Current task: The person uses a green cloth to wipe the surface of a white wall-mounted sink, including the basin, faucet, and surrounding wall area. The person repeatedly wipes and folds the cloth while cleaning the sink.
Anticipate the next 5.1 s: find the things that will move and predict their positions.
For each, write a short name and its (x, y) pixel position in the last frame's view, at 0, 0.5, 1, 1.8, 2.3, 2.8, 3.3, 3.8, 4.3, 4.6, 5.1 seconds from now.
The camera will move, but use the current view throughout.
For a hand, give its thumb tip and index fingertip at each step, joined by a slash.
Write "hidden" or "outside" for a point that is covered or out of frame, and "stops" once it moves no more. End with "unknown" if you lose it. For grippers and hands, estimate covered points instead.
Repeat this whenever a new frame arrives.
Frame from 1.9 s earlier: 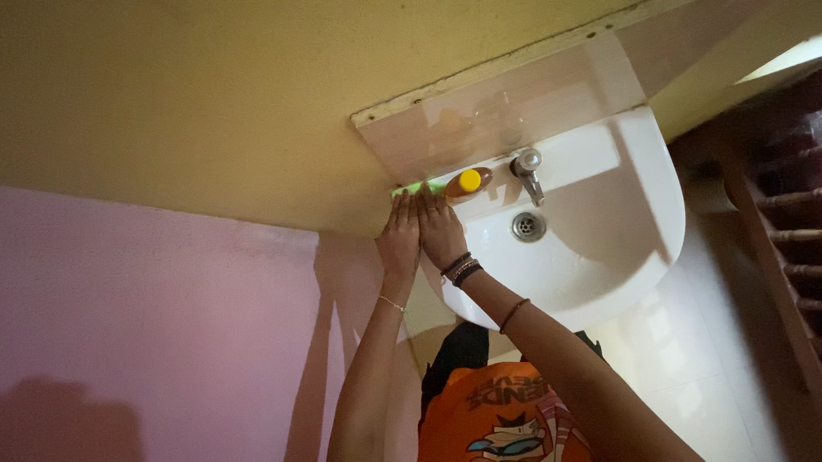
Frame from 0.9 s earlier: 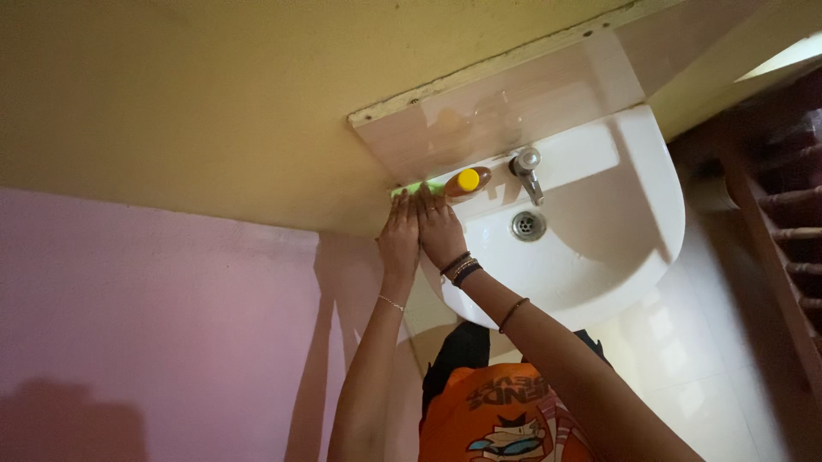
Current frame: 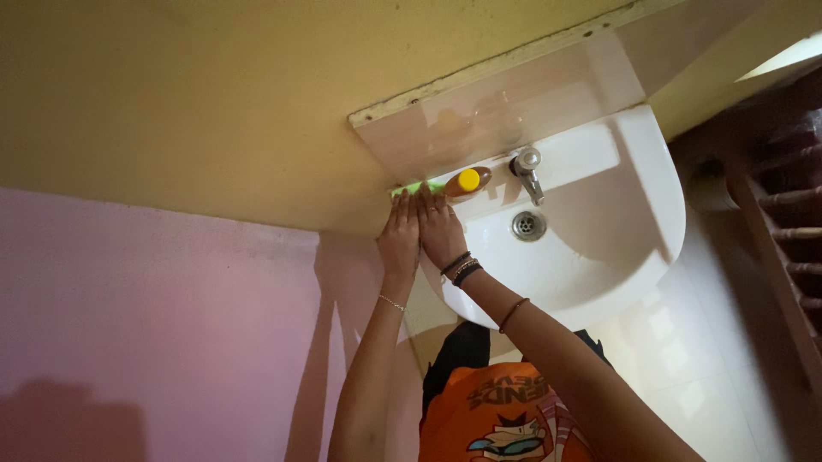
green cloth: (417, 190) (417, 190) (418, 190) (417, 191) (416, 191) (419, 189) (418, 187) (416, 182) (429, 217) (424, 189) (419, 193)
left hand: (411, 217)/(412, 197) (412, 216)/(410, 196) (411, 220)/(412, 196) (411, 221)/(411, 197) (410, 220)/(411, 198) (414, 216)/(412, 193) (407, 214)/(412, 192) (413, 207)/(409, 190) (422, 248)/(420, 226) (414, 219)/(409, 201) (414, 225)/(406, 204)
right hand: (423, 223)/(419, 194) (422, 221)/(418, 194) (423, 222)/(419, 195) (423, 223)/(419, 196) (423, 222)/(417, 195) (427, 221)/(421, 193) (428, 216)/(421, 189) (424, 207)/(415, 188) (437, 245)/(425, 224) (434, 217)/(422, 197) (429, 220)/(413, 202)

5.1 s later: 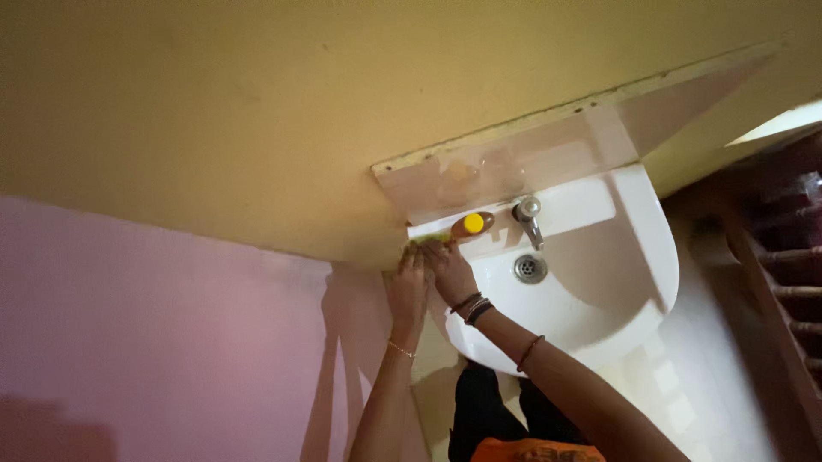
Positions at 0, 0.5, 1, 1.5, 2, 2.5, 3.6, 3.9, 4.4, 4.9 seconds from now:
green cloth: (430, 240) (453, 308) (461, 330) (542, 382) (472, 329) (506, 356) (458, 339) stops
left hand: (424, 270)/(417, 250) (449, 336)/(442, 318) (472, 365)/(458, 351) (548, 417)/(543, 403) (478, 361)/(473, 346) (508, 387)/(504, 366) (471, 362)/(469, 342) (470, 362)/(468, 346) stops
right hand: (439, 266)/(424, 249) (475, 337)/(451, 317) (486, 351)/(463, 340) (562, 408)/(542, 402) (487, 335)/(470, 334) (518, 368)/(509, 361) (477, 341)/(468, 339) stops

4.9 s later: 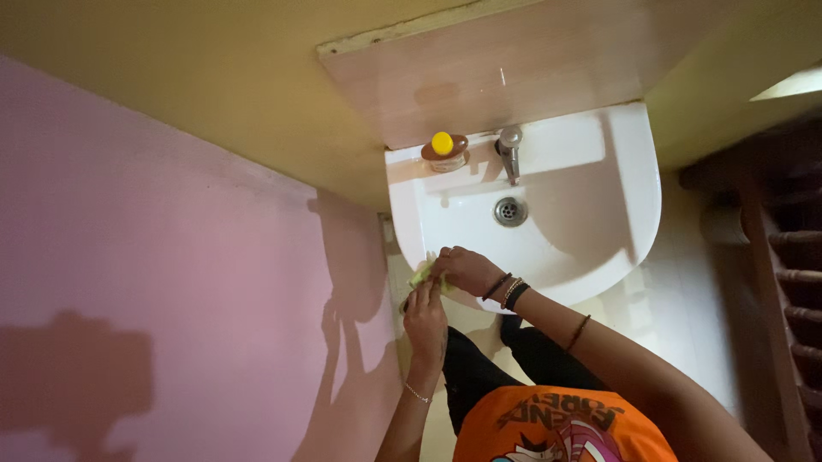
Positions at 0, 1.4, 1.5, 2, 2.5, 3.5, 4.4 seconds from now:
green cloth: (426, 275) (431, 277) (431, 278) (433, 277) (438, 276) (447, 283) (449, 286)
left hand: (434, 295)/(434, 279) (439, 298)/(437, 283) (439, 298)/(438, 283) (439, 297)/(439, 285) (440, 299)/(441, 284) (447, 303)/(445, 291) (451, 306)/(450, 290)
right hand: (447, 278)/(434, 273) (451, 279)/(441, 276) (452, 280)/(442, 279) (450, 279)/(440, 277) (454, 279)/(443, 277) (458, 284)/(450, 282) (460, 284)/(454, 285)

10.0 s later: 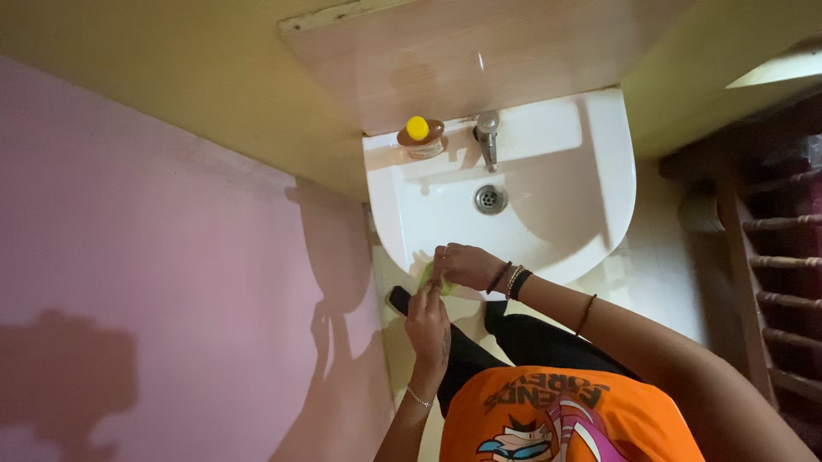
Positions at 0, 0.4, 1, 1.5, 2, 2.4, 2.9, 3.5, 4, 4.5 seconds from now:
green cloth: (435, 277) (435, 278) (531, 281) (610, 223) (611, 223) (610, 124) (598, 96) (588, 115) (555, 101) (543, 104)
left hand: (437, 299)/(436, 283) (436, 299)/(435, 284) (533, 303)/(532, 286) (594, 245)/(599, 236) (604, 256)/(610, 238) (608, 159)/(610, 142) (588, 132)/(588, 113) (585, 144)/(587, 124) (556, 133)/(551, 104) (540, 138)/(535, 111)
right hand: (446, 276)/(439, 274) (447, 277)/(437, 275) (534, 277)/(526, 276) (621, 226)/(615, 226) (625, 254)/(615, 231) (627, 149)/(618, 128) (614, 121)/(605, 95) (599, 134)/(596, 120) (572, 123)/(553, 103) (553, 129)/(546, 109)

